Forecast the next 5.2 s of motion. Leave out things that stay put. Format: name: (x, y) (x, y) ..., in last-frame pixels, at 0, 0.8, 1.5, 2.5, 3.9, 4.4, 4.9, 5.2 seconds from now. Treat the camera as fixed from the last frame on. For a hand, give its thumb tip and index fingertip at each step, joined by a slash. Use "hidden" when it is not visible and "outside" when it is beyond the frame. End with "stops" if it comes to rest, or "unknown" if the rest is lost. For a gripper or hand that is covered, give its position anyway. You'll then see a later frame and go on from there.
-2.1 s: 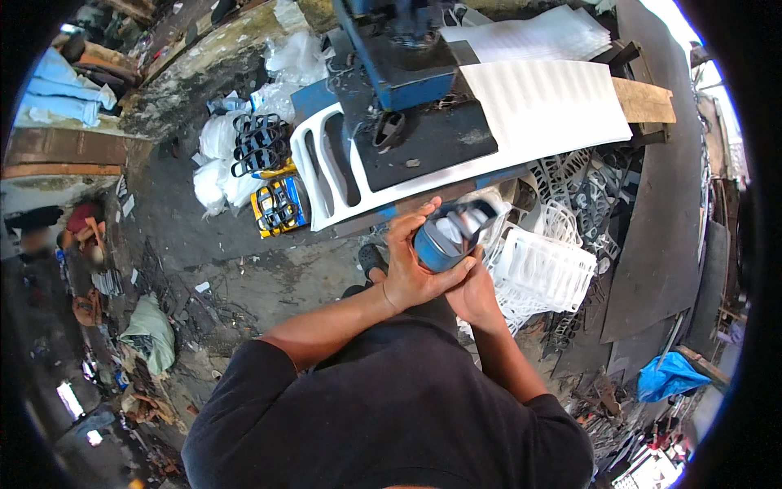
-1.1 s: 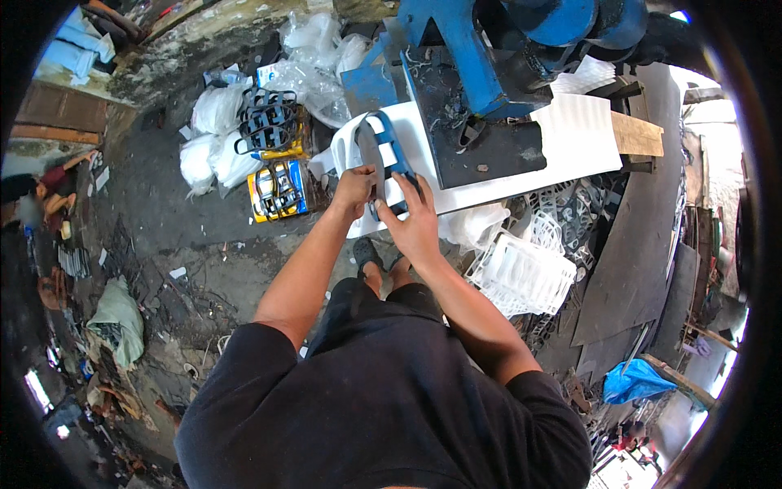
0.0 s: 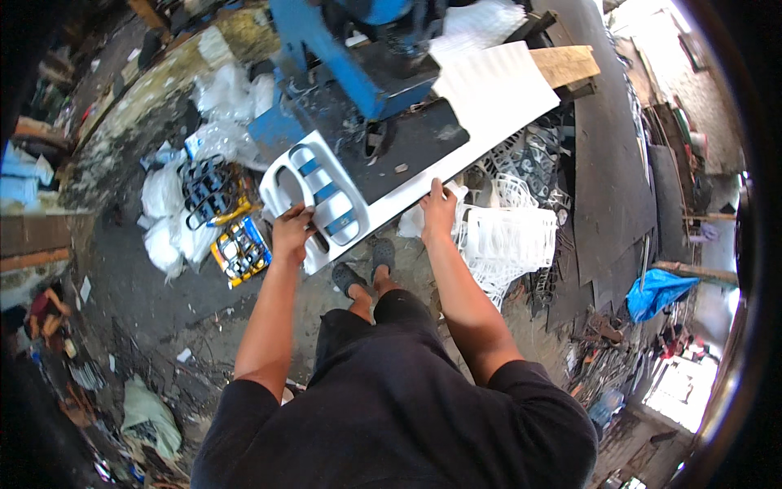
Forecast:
long white foam sheet stack with cutouts: (477, 122) (473, 109) (473, 102) (463, 88) (529, 103) (529, 103) (529, 103) (475, 91)
left hand: (310, 209)/(311, 201) (308, 123)/(308, 113) (312, 125)/(312, 127) (296, 111)/(331, 108) (542, 189)/(545, 171) unknown
right hand: (434, 181)/(439, 188) (406, 197)/(401, 194) (402, 193)/(398, 191) (417, 170)/(410, 163) (513, 186)/(550, 187) unknown

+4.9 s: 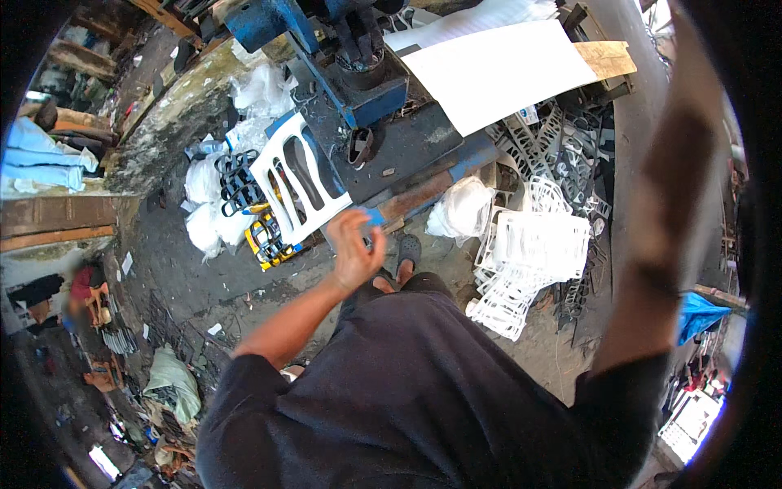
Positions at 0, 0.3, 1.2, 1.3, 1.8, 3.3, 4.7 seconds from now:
blue sole-shaped cutting die: hidden hidden (336, 183) (335, 185) (332, 193) (409, 261) (453, 206)
long white foam sheet stack with cutouts: (470, 88) (465, 93) (470, 106) (471, 104) (475, 114) stops
white foam sole cutouts: hidden hidden hidden (337, 186) hidden (482, 199) hidden
left hand: (379, 234)/(366, 213) (354, 210)/(346, 191) (354, 207)/(338, 194) (343, 203)/(329, 194) (321, 234)/(305, 211) (418, 274)/(406, 243) (365, 230)/(356, 222)
right hand: outside (407, 201)/(412, 204) (376, 205)/(370, 204) (376, 203)/(370, 201) (359, 197)/(376, 186) (485, 200)/(487, 188) (452, 218)/(448, 200)

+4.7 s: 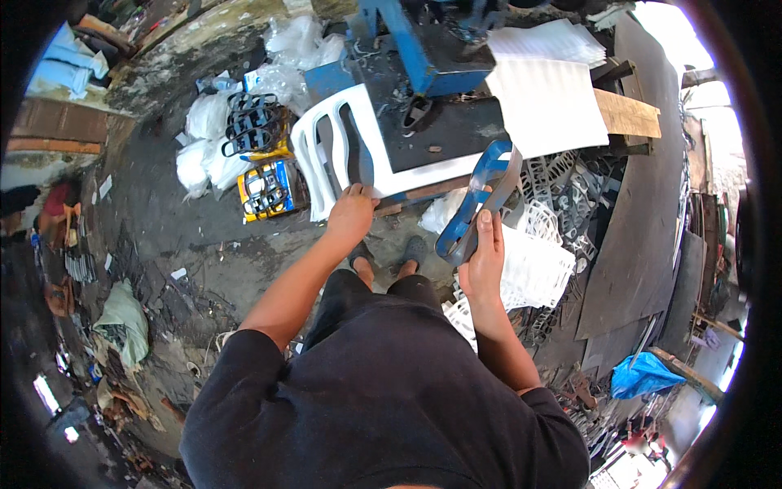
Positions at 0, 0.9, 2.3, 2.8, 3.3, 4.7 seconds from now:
blue sole-shaped cutting die: (480, 202) (362, 146) (367, 140) hidden hidden hidden
long white foam sheet stack with cutouts: (523, 120) (525, 121) (522, 121) (523, 112) (526, 111) (523, 95)
left hand: (378, 204)/(369, 194) (347, 158)/(354, 153) (349, 144)/(353, 138) (367, 136)/(372, 129) (353, 90)/(350, 87) (355, 72)/(383, 84)
right hand: (488, 212)/(483, 194) (355, 183)/(366, 157) (458, 163)/(453, 176) (472, 163)/(465, 160) (442, 176)/(437, 174) (463, 164)/(463, 151)

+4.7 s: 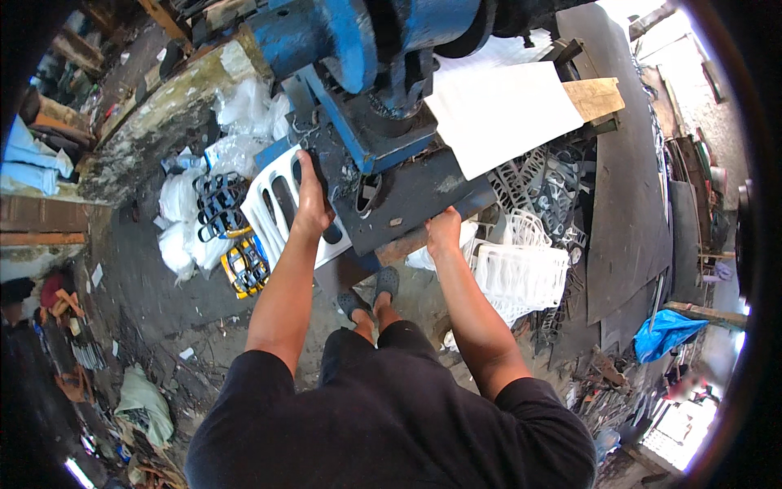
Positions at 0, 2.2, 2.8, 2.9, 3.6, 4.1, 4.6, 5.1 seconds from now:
blue sole-shaped cutting die: hidden hidden hidden hidden (322, 234) (290, 244) (376, 287) (430, 298)
long white foam sheet stack with cutouts: (479, 125) (439, 116) (471, 129) (471, 137) (480, 145) (480, 146) (484, 162) (484, 162)
white foam sole cutouts: hidden hidden hidden hidden hidden (301, 234) (383, 262) (448, 283)

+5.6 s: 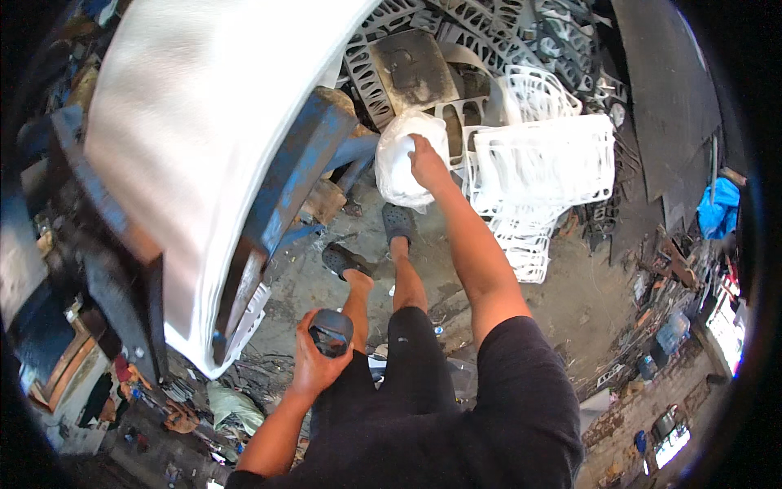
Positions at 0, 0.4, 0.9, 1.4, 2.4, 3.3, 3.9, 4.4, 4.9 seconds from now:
blue sole-shaped cutting die: (330, 333) (318, 320) (389, 223) (288, 390) (163, 337) (173, 272) (196, 290) hidden hidden
long white foam sheet stack with cutouts: (208, 147) (208, 147) (208, 147) (231, 22) (178, 74) (141, 94) (239, 35) (206, 47) (177, 41)
left hand: (350, 348)/(310, 312) (347, 327)/(298, 301) (221, 384)/(198, 369) (199, 268)/(199, 256) (183, 302)/(192, 293) (174, 301)/(180, 291) (165, 280)/(168, 272) (132, 251)/(138, 241) (128, 213)/(132, 204)
right hand: (409, 154)/(411, 135) (403, 184)/(411, 180) (405, 300)/(362, 234) outside/(227, 441) (187, 414)/(156, 379) (192, 343)/(175, 322) (253, 226)/(253, 214) (240, 274)/(238, 271) (226, 298)/(221, 282)

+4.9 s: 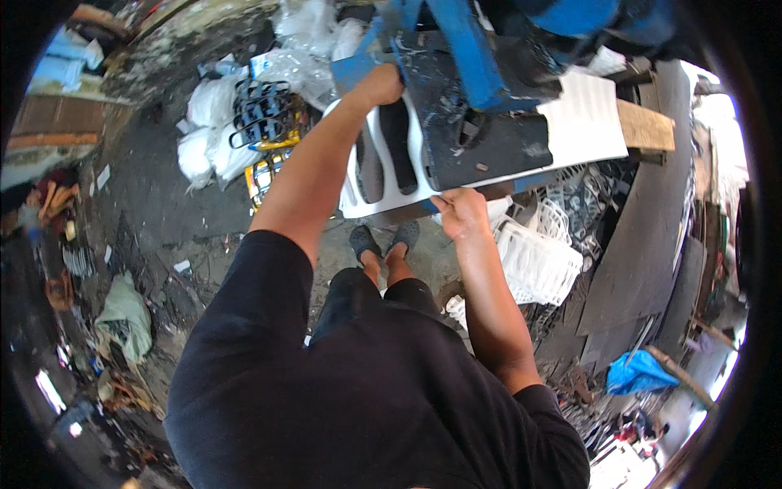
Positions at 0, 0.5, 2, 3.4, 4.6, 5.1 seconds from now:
long white foam sheet stack with cutouts: (565, 125) (571, 131) (554, 117) (565, 110) (565, 110) (550, 115)
left hand: (399, 83)/(398, 81) (404, 97)/(410, 85) (396, 75)/(422, 94) (655, 261)/(646, 240) (451, 206)/(452, 189) (411, 199)/(410, 177)
right hand: (444, 190)/(445, 180) (452, 192)/(451, 181) (484, 174)/(478, 173) (642, 262)/(656, 256) unknown

